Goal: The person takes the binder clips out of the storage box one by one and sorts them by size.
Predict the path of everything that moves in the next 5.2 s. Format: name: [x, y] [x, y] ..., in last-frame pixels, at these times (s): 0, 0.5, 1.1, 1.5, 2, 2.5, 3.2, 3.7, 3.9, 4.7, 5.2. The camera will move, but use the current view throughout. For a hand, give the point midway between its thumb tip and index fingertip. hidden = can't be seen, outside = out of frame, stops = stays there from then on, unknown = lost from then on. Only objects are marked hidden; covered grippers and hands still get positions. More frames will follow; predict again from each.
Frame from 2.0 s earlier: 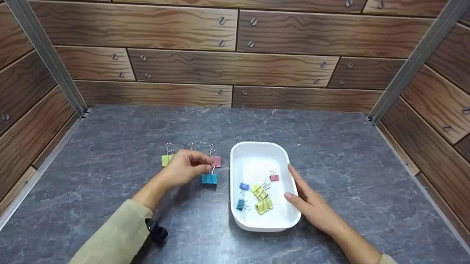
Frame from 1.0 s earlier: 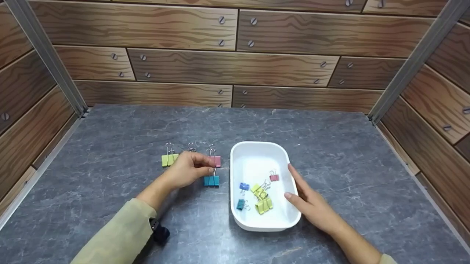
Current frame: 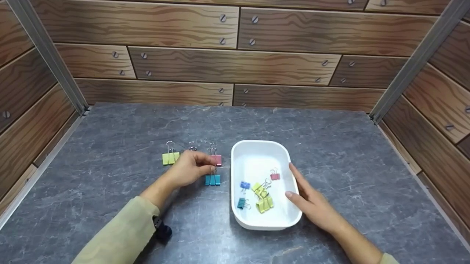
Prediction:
medium yellow binder clip: [264, 204] [264, 204] [264, 204] [264, 204] [264, 204] [265, 204] [263, 205] [263, 198] [262, 195] [231, 165] [200, 167]
left hand: [223, 170] [223, 168] [245, 167] [271, 181] [272, 191] [272, 195] [271, 195] [275, 186] [275, 184] [241, 154] [211, 156]

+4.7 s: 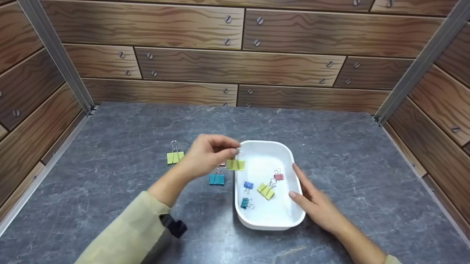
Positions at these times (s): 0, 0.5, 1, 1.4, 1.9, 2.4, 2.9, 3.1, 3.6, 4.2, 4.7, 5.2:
medium yellow binder clip: [235, 164] [204, 167] [197, 175] stops
left hand: [245, 154] [215, 156] [207, 165] [206, 168] [206, 169] [207, 168] [207, 168] [206, 166] [218, 156] [270, 164] [280, 172] [280, 180]

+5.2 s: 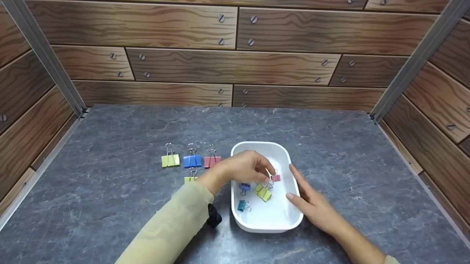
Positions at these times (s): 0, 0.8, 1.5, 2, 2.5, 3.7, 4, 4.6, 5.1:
medium yellow binder clip: [263, 193] [262, 194] [268, 181] [256, 162] [208, 158] [170, 178] [169, 180] stops
left hand: [277, 181] [275, 187] [278, 173] [264, 155] [216, 151] [180, 169] stops

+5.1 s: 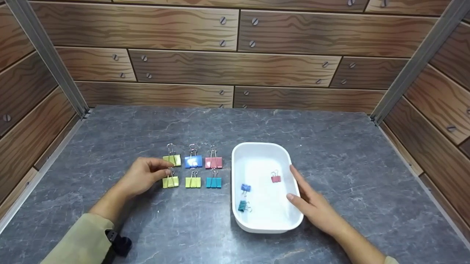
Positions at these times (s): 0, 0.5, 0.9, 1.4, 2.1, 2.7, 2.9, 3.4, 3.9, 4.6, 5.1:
left hand: [181, 173] [179, 169] [182, 161] [223, 154] [284, 157] [286, 164] [285, 167] [284, 173] [284, 177] stops

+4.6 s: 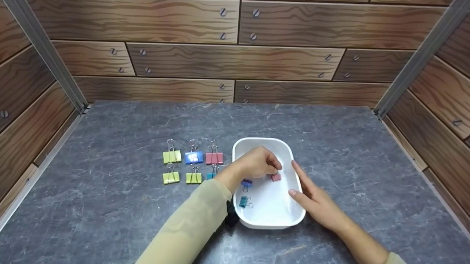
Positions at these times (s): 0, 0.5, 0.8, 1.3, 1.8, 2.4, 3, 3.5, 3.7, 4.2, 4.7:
small pink binder clip: [276, 177] [275, 176] [277, 165] [269, 149] [227, 159] [212, 184] [212, 194] stops
left hand: [284, 174] [284, 172] [284, 161] [275, 145] [235, 155] [221, 178] [223, 189] [224, 190] [224, 190] [224, 190] [221, 184]

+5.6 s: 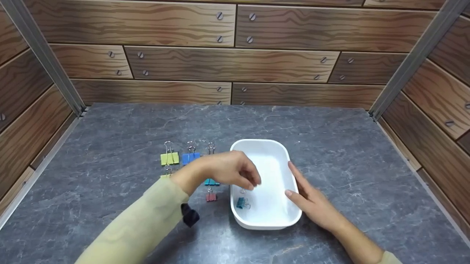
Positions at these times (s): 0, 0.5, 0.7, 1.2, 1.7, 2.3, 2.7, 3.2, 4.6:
small teal binder clip: [241, 202] [241, 202] [241, 202] [240, 204] [241, 204] [244, 205] [254, 192] [238, 169] [190, 197]
left hand: [261, 188] [258, 201] [256, 203] [254, 204] [255, 204] [258, 202] [267, 187] [247, 163] [200, 191]

